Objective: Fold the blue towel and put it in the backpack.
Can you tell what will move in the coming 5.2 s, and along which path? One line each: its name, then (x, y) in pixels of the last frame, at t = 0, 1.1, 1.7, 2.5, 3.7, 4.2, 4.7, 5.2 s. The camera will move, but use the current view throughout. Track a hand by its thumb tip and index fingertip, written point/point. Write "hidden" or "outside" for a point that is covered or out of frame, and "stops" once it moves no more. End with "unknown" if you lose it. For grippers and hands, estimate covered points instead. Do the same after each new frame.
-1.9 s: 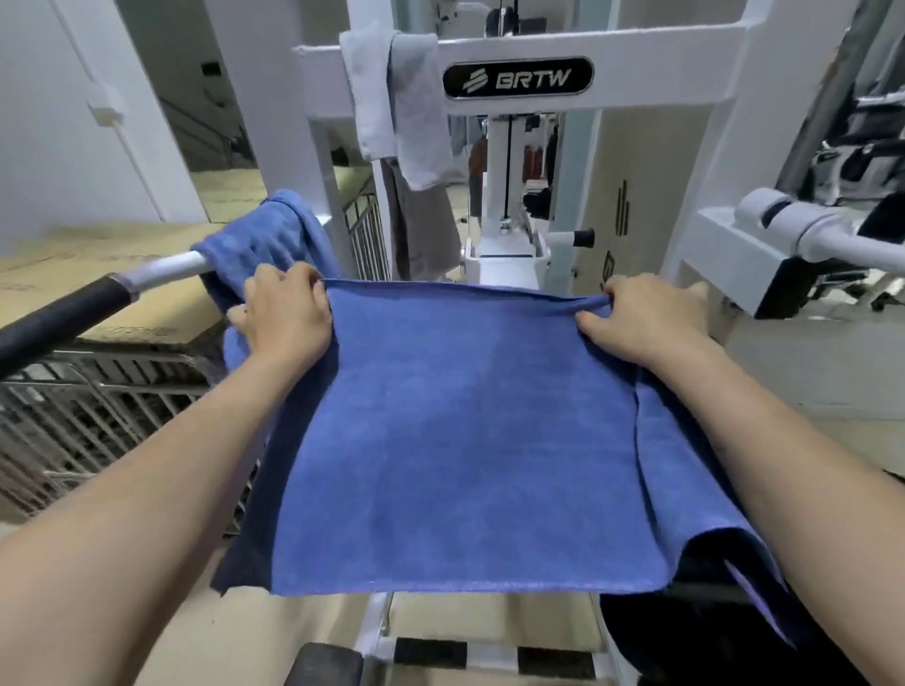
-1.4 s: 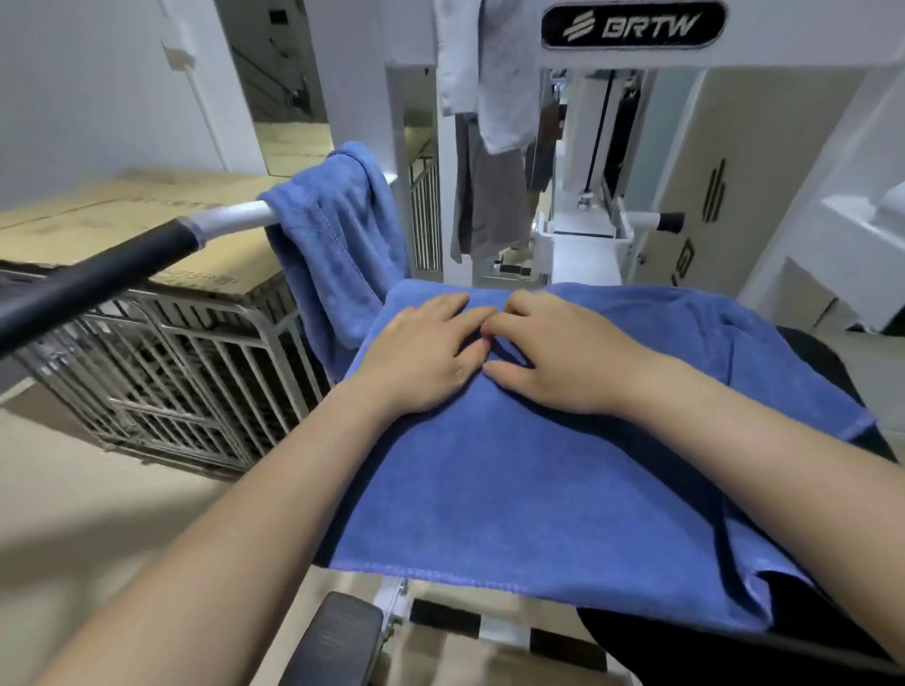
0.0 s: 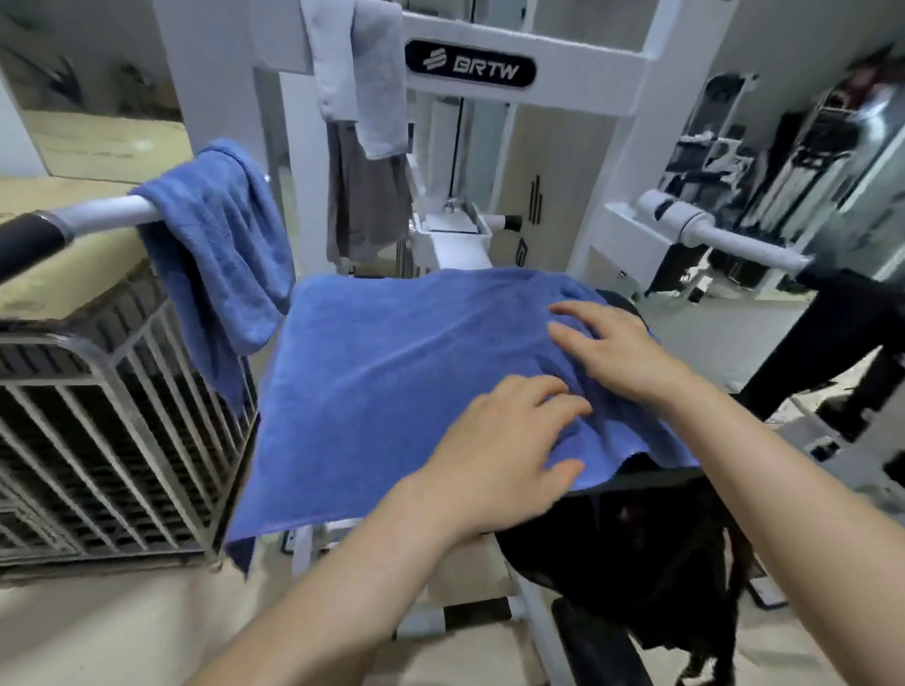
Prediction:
blue towel: (431, 389) (520, 396) (516, 394) (451, 407) (567, 416) (580, 383) (513, 421) (505, 413)
left hand: (577, 464)/(588, 410) (724, 468)/(724, 460) (723, 469)/(733, 476) (374, 495)/(304, 459) (522, 417)/(494, 434) (498, 424)/(504, 392) (388, 438)/(374, 427) (370, 434)/(347, 458)
right hand: (543, 325)/(545, 310) (637, 324)/(634, 323) (633, 344)/(625, 349) (447, 246)/(435, 250) (496, 315)/(460, 338) (479, 250)/(495, 253) (382, 278)/(388, 280) (374, 272)/(378, 272)

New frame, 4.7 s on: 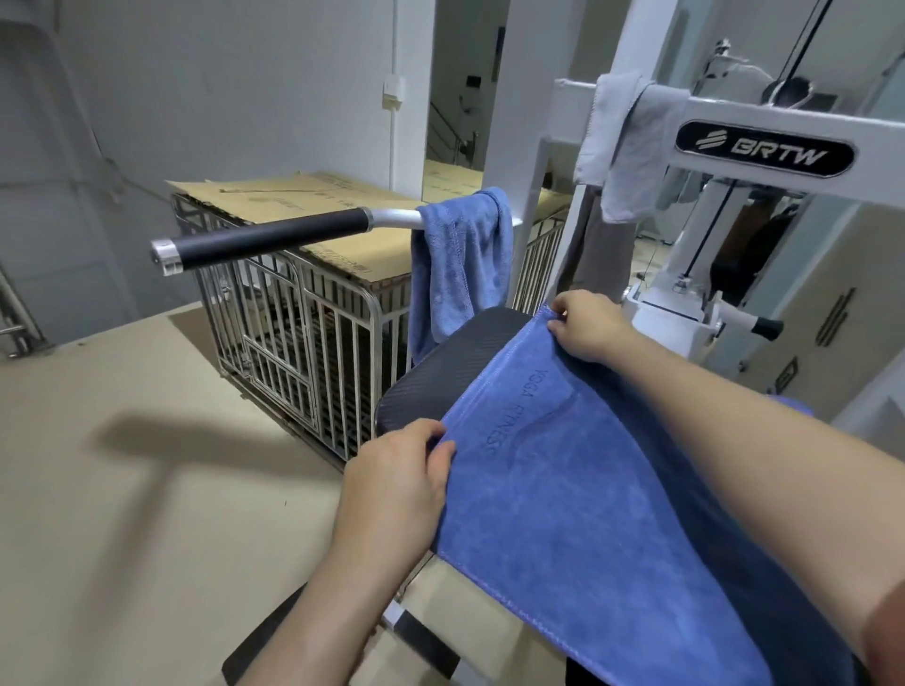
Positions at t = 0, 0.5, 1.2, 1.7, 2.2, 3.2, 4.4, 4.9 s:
blue towel: (601, 509) (595, 494) (610, 513) (506, 401) (679, 246) (567, 433) (564, 429) (578, 429)
left hand: (451, 427)/(452, 417) (439, 414)/(418, 424) (447, 452)/(431, 442) (396, 274)/(401, 285) (548, 144)/(574, 134) (407, 433)/(439, 440) (447, 478)/(456, 469) (424, 448)/(467, 460)
right hand: (552, 319)/(559, 324) (549, 312)/(555, 315) (528, 363)/(498, 362) (645, 253)/(627, 250) (884, 137)/outside (737, 651)/(721, 637) (613, 570)/(611, 568) (655, 588)/(623, 533)

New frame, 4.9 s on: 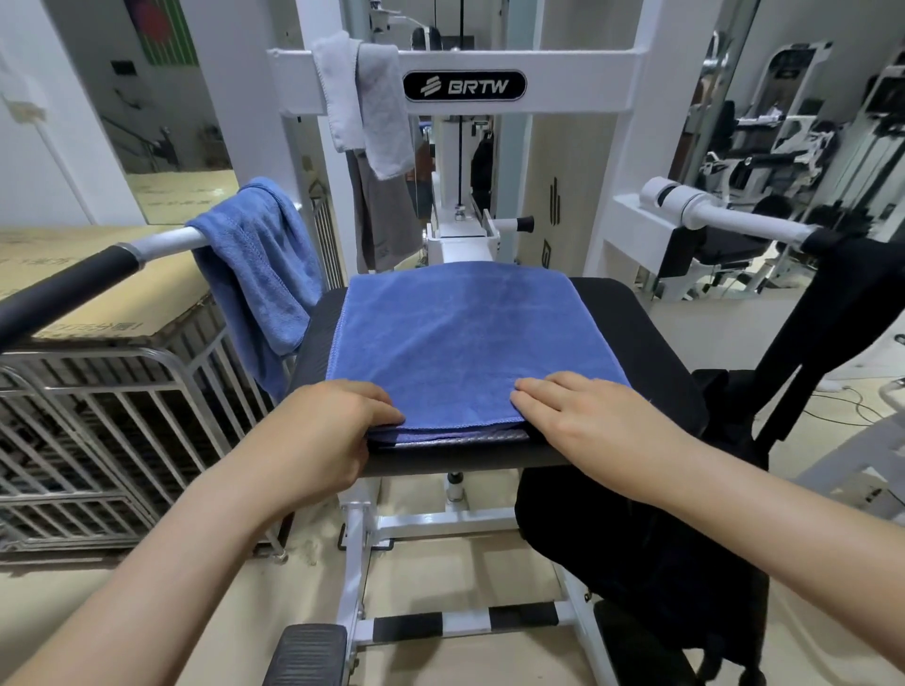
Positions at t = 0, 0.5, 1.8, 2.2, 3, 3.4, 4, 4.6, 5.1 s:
blue towel: (467, 347) (466, 337) (459, 339) (468, 337) (475, 337) (421, 379) (405, 375) (417, 414) (412, 395)
left hand: (355, 437)/(396, 424) (421, 402)/(411, 386) (344, 281)/(327, 302) (349, 280)/(332, 268) (390, 316)/(355, 307) (365, 412)/(362, 388) (350, 469)/(376, 425) (359, 445)/(361, 447) (403, 522)/(403, 438)
right hand: (565, 419)/(529, 401) (607, 379)/(583, 389) (561, 284)/(567, 289) (556, 264)/(566, 247) (566, 301)/(558, 284) (359, 296)/(347, 248) (461, 453)/(432, 438) (441, 386)/(438, 391) (436, 310)/(428, 327)

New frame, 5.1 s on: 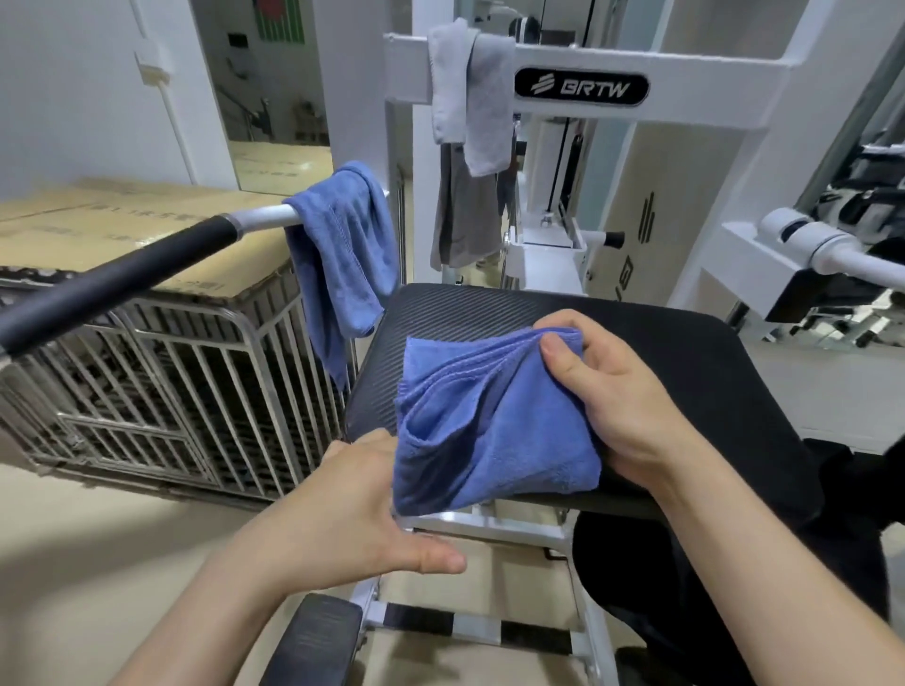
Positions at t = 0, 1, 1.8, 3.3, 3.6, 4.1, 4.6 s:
blue towel: (492, 421) (460, 461) (457, 450) (685, 578) (739, 592) (861, 629) (839, 667)
black backpack: (778, 566) (778, 566) (778, 566) (778, 566) (809, 546) (803, 587) outside
left hand: (467, 561)/(474, 465) (458, 379)/(401, 308) (432, 358)/(403, 365) (577, 602)/(579, 612) (621, 574)/(578, 552) (686, 632)/(614, 600) (762, 672)/(763, 675)
right hand: (535, 335)/(520, 350) (490, 359)/(493, 352) (472, 348)/(495, 349) (715, 566)/(727, 561) (792, 597)/(779, 545) outside/(895, 598) (888, 655)/(892, 674)

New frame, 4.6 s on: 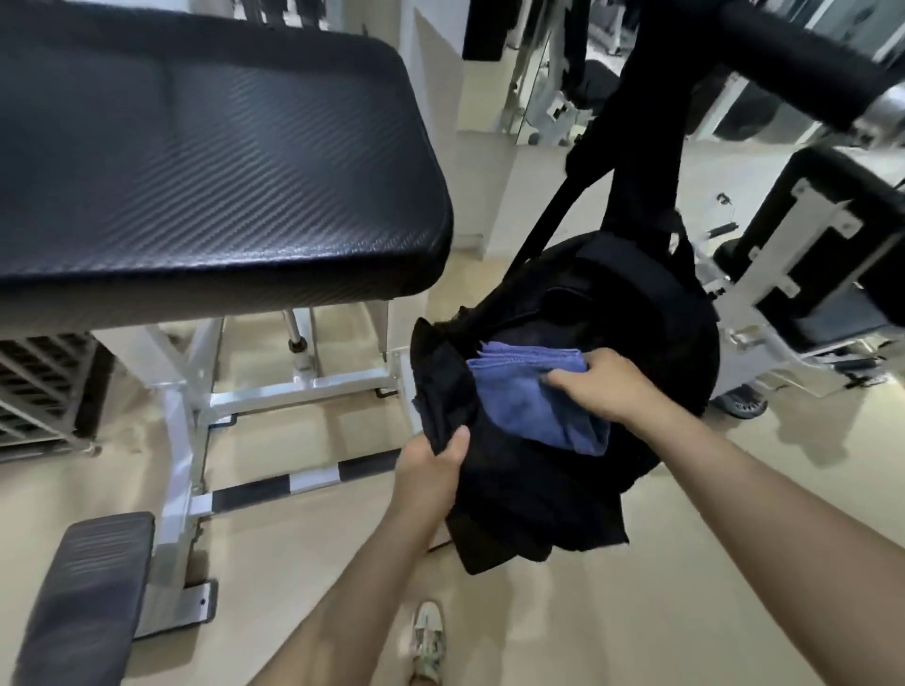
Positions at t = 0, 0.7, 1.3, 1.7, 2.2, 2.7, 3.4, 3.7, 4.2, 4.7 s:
blue towel: (534, 399) (525, 416) (455, 428) (444, 440) (447, 436) (447, 436) (447, 436) (447, 436) (447, 436) hidden
black backpack: (573, 389) (549, 502) (555, 501) (508, 468) (466, 445) (483, 416) (502, 392) (508, 374) (482, 364) (131, 360)
left hand: (464, 426)/(466, 429) (316, 485)/(357, 514) (357, 485)/(389, 517) (332, 460)/(351, 493) (311, 422)/(318, 448) (282, 460)/(276, 461) (361, 450)/(350, 445) (374, 450)/(353, 427) (446, 408)/(482, 414) (92, 50)/(139, 10)
right hand: (553, 376)/(558, 390) (552, 387)/(552, 385) (465, 459)/(470, 427) (384, 483)/(405, 455) (448, 466)/(504, 390) (547, 395)/(570, 338) (548, 394)/(525, 348) (521, 389)/(502, 344) (496, 276)/(476, 240) (216, 42)/outside

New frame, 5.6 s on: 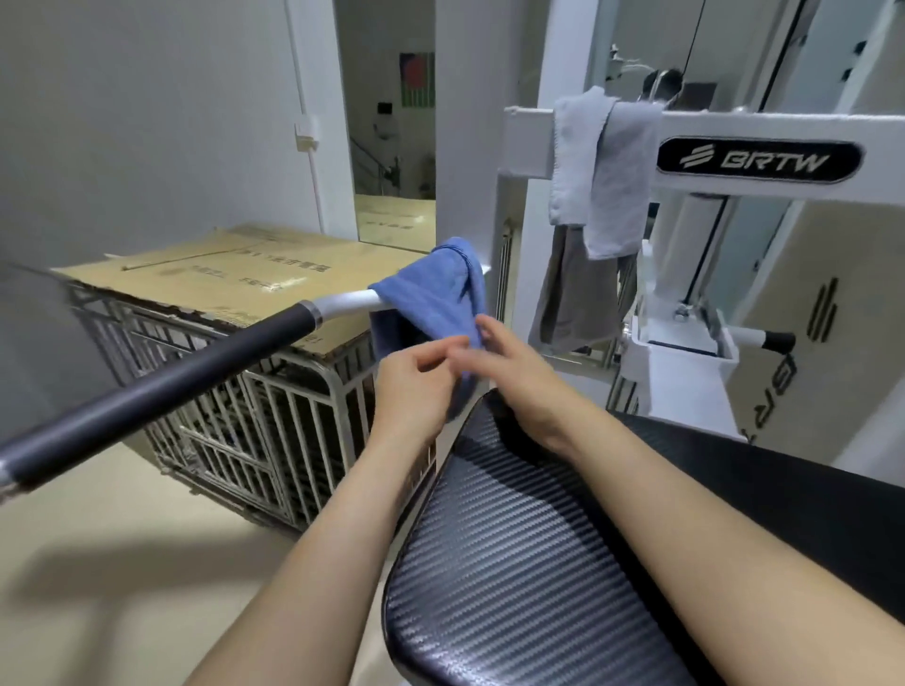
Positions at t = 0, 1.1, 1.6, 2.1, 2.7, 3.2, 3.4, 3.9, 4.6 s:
blue towel: (431, 304) (689, 640) outside outside outside (648, 599) (661, 602) (697, 609) (662, 587)
left hand: (461, 360)/(477, 341) outside (797, 619)/(859, 634) unknown
right hand: (445, 355)/(453, 322) outside outside unknown

